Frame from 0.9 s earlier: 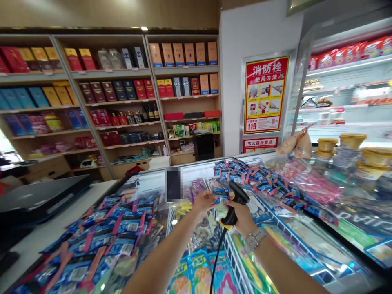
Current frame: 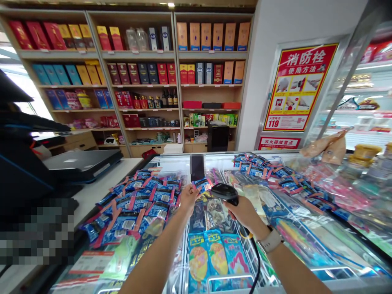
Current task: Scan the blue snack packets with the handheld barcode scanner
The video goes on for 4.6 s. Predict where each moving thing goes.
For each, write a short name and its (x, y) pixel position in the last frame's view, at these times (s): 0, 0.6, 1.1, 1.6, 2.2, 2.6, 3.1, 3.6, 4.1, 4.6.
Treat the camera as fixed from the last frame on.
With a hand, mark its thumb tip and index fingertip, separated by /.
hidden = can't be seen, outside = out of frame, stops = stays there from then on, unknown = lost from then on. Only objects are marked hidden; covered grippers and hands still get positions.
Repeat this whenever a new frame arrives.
black and yellow handheld barcode scanner: (227, 196) (228, 196) (233, 202) (178, 200) (237, 196) (339, 196) (301, 186) (282, 185) (274, 189) (280, 191)
blue snack packet: (203, 186) (201, 186) (203, 189) (151, 198) hidden hidden hidden hidden hidden hidden
left hand: (203, 187)/(198, 189) (203, 187)/(197, 190) (205, 189)/(198, 191) (151, 203)/(149, 192) (185, 203)/(191, 196) (290, 202)/(285, 184) (292, 196)/(282, 175) (264, 186)/(264, 175) (263, 193)/(262, 181) (267, 199)/(274, 184)
right hand: (222, 203)/(228, 210) (223, 203)/(228, 212) (224, 200)/(226, 203) (176, 190)/(174, 192) (233, 186)/(232, 187) (337, 189)/(337, 195) (297, 176)/(293, 181) (277, 178)/(276, 183) (267, 183)/(268, 182) (272, 183)/(275, 184)

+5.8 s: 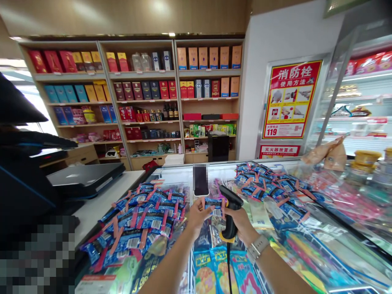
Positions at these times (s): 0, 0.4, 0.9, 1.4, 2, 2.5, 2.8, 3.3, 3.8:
black and yellow handheld barcode scanner: (231, 211) (234, 203) (226, 208) (225, 211) (232, 215) (169, 216) (208, 211) (268, 199) (259, 202)
blue snack packet: (214, 207) (203, 198) hidden hidden (202, 199) (154, 213) hidden hidden hidden
blue snack packet: hidden hidden hidden hidden hidden hidden hidden (252, 188) (242, 193)
left hand: (215, 206)/(212, 203) (202, 199)/(200, 196) unknown
right hand: (220, 209)/(224, 208) (226, 207)/(232, 215) (225, 216)/(230, 224) (221, 217)/(231, 233) (221, 207)/(223, 212) (167, 202)/(163, 204) (206, 198)/(206, 200) (266, 187)/(267, 190) (248, 196)/(254, 194)

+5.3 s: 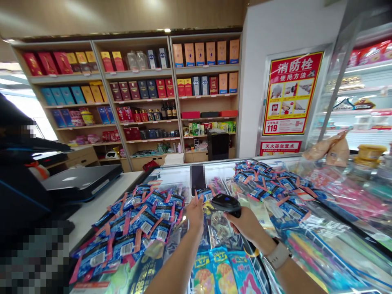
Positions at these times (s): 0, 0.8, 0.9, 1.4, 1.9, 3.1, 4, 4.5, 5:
black and yellow handheld barcode scanner: (228, 206) (167, 221) (181, 220) (275, 204) hidden (224, 209) (161, 216) (221, 207) (286, 197)
blue snack packet: (205, 195) (151, 213) (167, 209) hidden hidden hidden hidden hidden hidden
blue snack packet: hidden hidden hidden (256, 193) (248, 190) (200, 198) (148, 213) hidden hidden
left hand: (203, 196)/(203, 197) (148, 215)/(151, 204) (160, 212)/(164, 202) (246, 198)/(251, 193) (251, 193)/(245, 187) (200, 199)/(197, 205) (138, 210)/(141, 206) (183, 206)/(186, 199) (264, 195)/(268, 188)
right hand: (224, 214)/(231, 227) (166, 207)/(164, 208) (178, 205)/(176, 207) (271, 193)/(272, 196) unknown

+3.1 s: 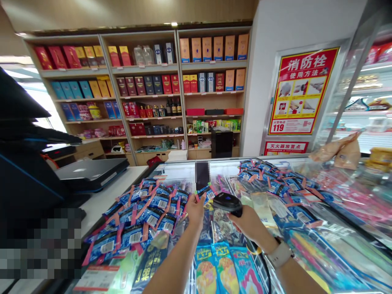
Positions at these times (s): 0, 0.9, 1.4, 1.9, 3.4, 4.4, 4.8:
black and yellow handheld barcode scanner: (229, 205) (167, 208) (226, 203) (292, 197) (226, 205) (229, 204) (192, 201)
blue snack packet: (205, 194) (155, 205) hidden hidden hidden hidden hidden
blue snack packet: hidden hidden hidden (276, 188) (203, 194) (201, 193) (174, 196)
left hand: (205, 194)/(202, 200) (146, 202)/(148, 198) (189, 200)/(192, 193) (268, 193)/(273, 187) (201, 194)/(198, 201) (203, 194)/(199, 200) (171, 194)/(172, 188)
right hand: (228, 213)/(233, 223) (166, 195)/(164, 195) (222, 193)/(222, 192) (288, 183)/(290, 188) (223, 213)/(230, 225) (224, 212)/(228, 220) (192, 189)/(190, 191)

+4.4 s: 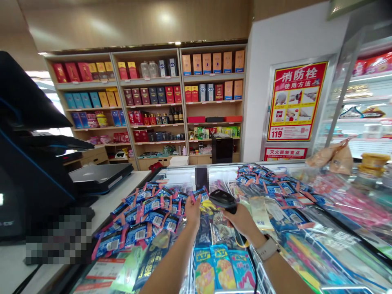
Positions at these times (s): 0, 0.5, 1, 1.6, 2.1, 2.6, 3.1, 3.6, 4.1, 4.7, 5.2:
black and yellow handheld barcode scanner: (225, 203) (192, 202) (244, 195) (304, 204) (255, 201) (235, 202) (235, 207) (207, 206) (192, 206) (320, 225) (255, 198)
blue snack packet: (200, 194) (176, 197) hidden hidden hidden hidden hidden hidden hidden hidden hidden
blue snack packet: hidden hidden hidden (289, 199) (240, 198) (210, 196) (212, 198) (188, 197) (175, 206) hidden hidden
blue snack packet: hidden hidden hidden hidden hidden hidden hidden hidden hidden (294, 218) (240, 196)
left hand: (202, 195)/(199, 201) (173, 195)/(174, 190) (212, 196)/(214, 192) (288, 195)/(283, 196) (240, 196)/(233, 195) (207, 193)/(208, 193) (208, 193)/(207, 191) (186, 196)/(186, 189) (174, 203)/(174, 195) unknown
right hand: (221, 211)/(225, 218) (193, 191)/(191, 192) (239, 188)/(240, 188) (301, 190)/(302, 193) (244, 196)/(250, 196) (229, 207)/(234, 215) (232, 216)/(240, 227) (203, 196)/(203, 198) (191, 197)/(190, 198) (314, 212)/(314, 213) (254, 188)/(256, 190)

